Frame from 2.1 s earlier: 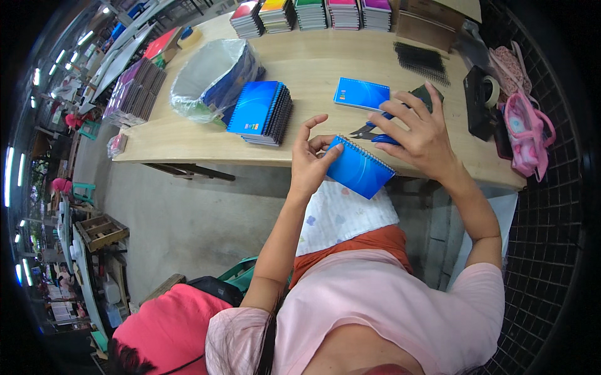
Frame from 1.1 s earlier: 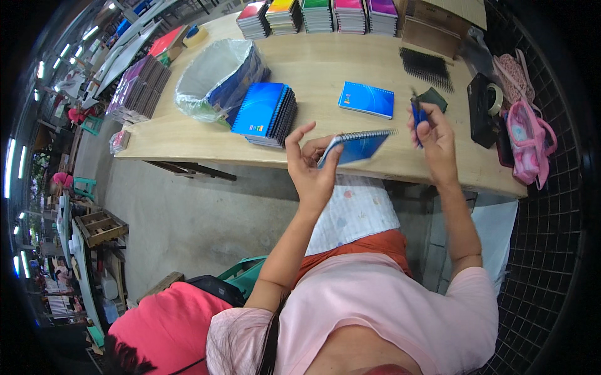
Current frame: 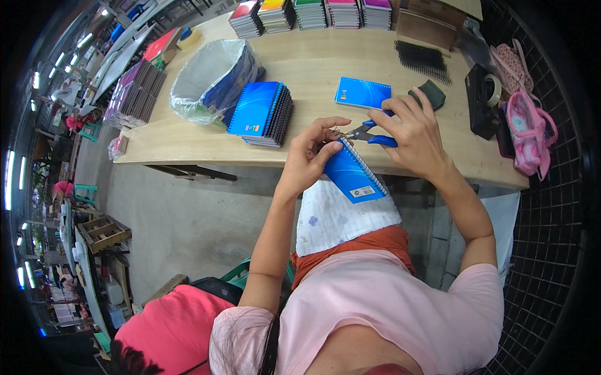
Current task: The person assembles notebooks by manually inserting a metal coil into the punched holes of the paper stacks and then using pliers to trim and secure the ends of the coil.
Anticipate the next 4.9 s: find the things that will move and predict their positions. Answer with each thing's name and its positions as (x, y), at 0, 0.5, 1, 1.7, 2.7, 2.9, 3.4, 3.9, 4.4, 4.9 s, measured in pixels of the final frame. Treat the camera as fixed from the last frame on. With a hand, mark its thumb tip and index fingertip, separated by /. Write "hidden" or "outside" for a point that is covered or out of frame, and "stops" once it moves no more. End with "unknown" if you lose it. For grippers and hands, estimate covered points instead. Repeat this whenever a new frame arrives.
blue spiral notebook: (354, 172) (352, 175) (355, 180) (353, 175) (220, 58) (232, 77) (255, 105) stops
blue-handled pliers: (370, 132) (368, 134) (373, 130) (369, 135) (437, 141) (422, 142) (419, 149) (428, 128) (431, 126) (442, 129)
left hand: (341, 144)/(345, 123) (340, 145)/(344, 125) (343, 148)/(342, 129) (341, 141)/(333, 127) (189, 55)/(185, 51) (223, 89)/(226, 80) (272, 124)/(258, 109) (286, 93)/(241, 69) (351, 88)/(333, 77) (330, 84)/(322, 64)
right hand: (380, 136)/(375, 114) (376, 133)/(374, 116) (382, 138)/(381, 120) (377, 138)/(374, 118) (428, 150)/(429, 137) (416, 151)/(418, 137) (411, 158)/(416, 146) (424, 137)/(435, 120) (423, 133)/(436, 117) (423, 77)/(424, 72)

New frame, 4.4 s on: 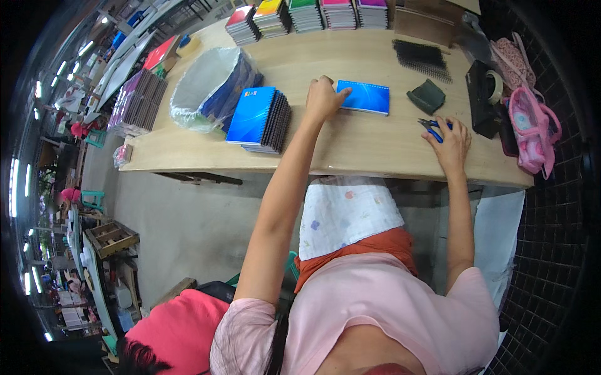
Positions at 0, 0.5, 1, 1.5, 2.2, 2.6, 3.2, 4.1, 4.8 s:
blue spiral notebook: (362, 97) (352, 91) (351, 130) (354, 128) (355, 129) (355, 131) (355, 131) (353, 128) (359, 126)
blue-handled pliers: (432, 128) (444, 133) stops
left hand: (352, 91)/(333, 81) (331, 87)/(322, 67) (337, 131)/(337, 120) (344, 123)/(341, 119) (345, 124)/(342, 120) (355, 126)/(342, 121) (356, 127)/(341, 122) (361, 126)/(345, 118) (367, 126)/(351, 113)
right hand: (425, 135)/(439, 118) (425, 77)/(426, 72) (420, 69)/(414, 64) (397, 121)/(392, 112) (394, 132)/(388, 121) (389, 131)/(387, 121) (389, 131)/(386, 122) (387, 122)/(387, 111) (430, 105)/(428, 83)

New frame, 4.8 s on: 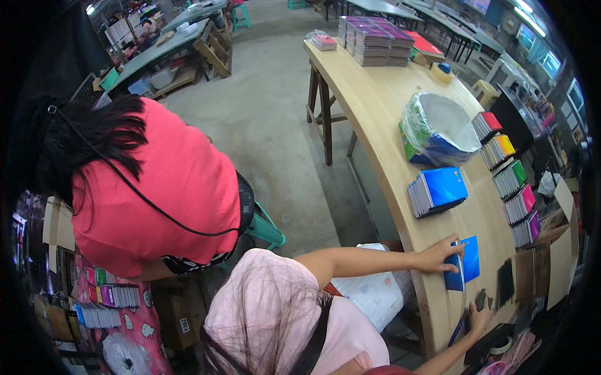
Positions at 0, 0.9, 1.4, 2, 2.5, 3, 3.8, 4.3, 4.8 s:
blue spiral notebook: (454, 269) (448, 275) (444, 281) (441, 284) (440, 283) (438, 278) (430, 266) (426, 274) (429, 271)
blue-handled pliers: (458, 328) (458, 328) (458, 328) (458, 328) (458, 328) (461, 321) (466, 279) (461, 264) (457, 270)
black metal spiral coil: (464, 300) (454, 304) (444, 308) (446, 294) (447, 286) (448, 278) (443, 264) (438, 274) (441, 271)
dark green rubber pad: (482, 300) (473, 293) (465, 289) (468, 279) (483, 276) (487, 299) stops
left hand: (454, 274)/(460, 257) (447, 282)/(453, 263) (444, 283)/(453, 262) (448, 263)/(458, 250) (446, 261)/(456, 246) (444, 257)/(454, 233) (433, 249)/(443, 217) (430, 253)/(439, 221) (435, 253)/(443, 220)
right hand: (472, 306)/(487, 296) (478, 298)/(470, 287) (468, 286)/(459, 284) (468, 278)/(461, 276) (478, 276)/(477, 272) (454, 323)/(471, 322) (460, 283)/(477, 269) (453, 272)/(464, 256) (446, 276)/(455, 265)

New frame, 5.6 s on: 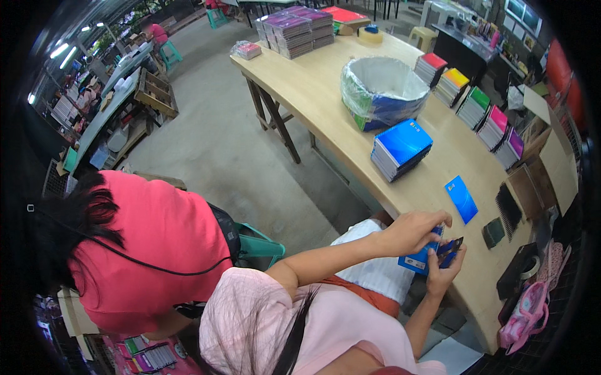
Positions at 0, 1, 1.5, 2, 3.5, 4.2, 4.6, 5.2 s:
blue spiral notebook: (420, 250) (398, 243) (395, 245) (396, 245) (396, 75) (379, 124) (423, 238) (392, 133)
blue-handled pliers: (450, 250) (444, 224) (447, 226) (447, 228) (477, 243) (481, 250) (466, 249) (477, 254)
black metal spiral coil: hidden (406, 244) (404, 245) (404, 246) hidden hidden (409, 225) (382, 118)
left hand: (434, 238)/(445, 222) (418, 218)/(427, 204) (418, 224)/(428, 209) (420, 225)/(426, 210) (384, 53)/(377, 47) (385, 84)/(401, 89) (449, 215)/(450, 192) (398, 112)/(400, 105)
right hand: (432, 251)/(450, 242) (441, 230)/(451, 215) (444, 233)/(452, 219) (444, 236)/(451, 225) (473, 245)/(484, 236) (476, 242)/(484, 240) (445, 238)/(457, 239) (468, 256)/(486, 249)

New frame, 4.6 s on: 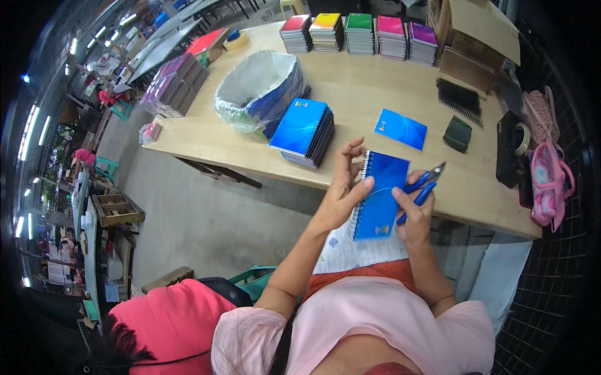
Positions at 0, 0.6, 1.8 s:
blue spiral notebook: (380, 196) (295, 120) (285, 124)
blue-handled pliers: (424, 185) (452, 166) (459, 173)
black metal spiral coil: (361, 193) (276, 115) (303, 130)
left hand: (372, 173)/(363, 145) (277, 104)/(276, 95) (386, 130)/(392, 111)
right hand: (394, 189)/(410, 179) (445, 174)/(458, 155) (467, 119)/(469, 113)

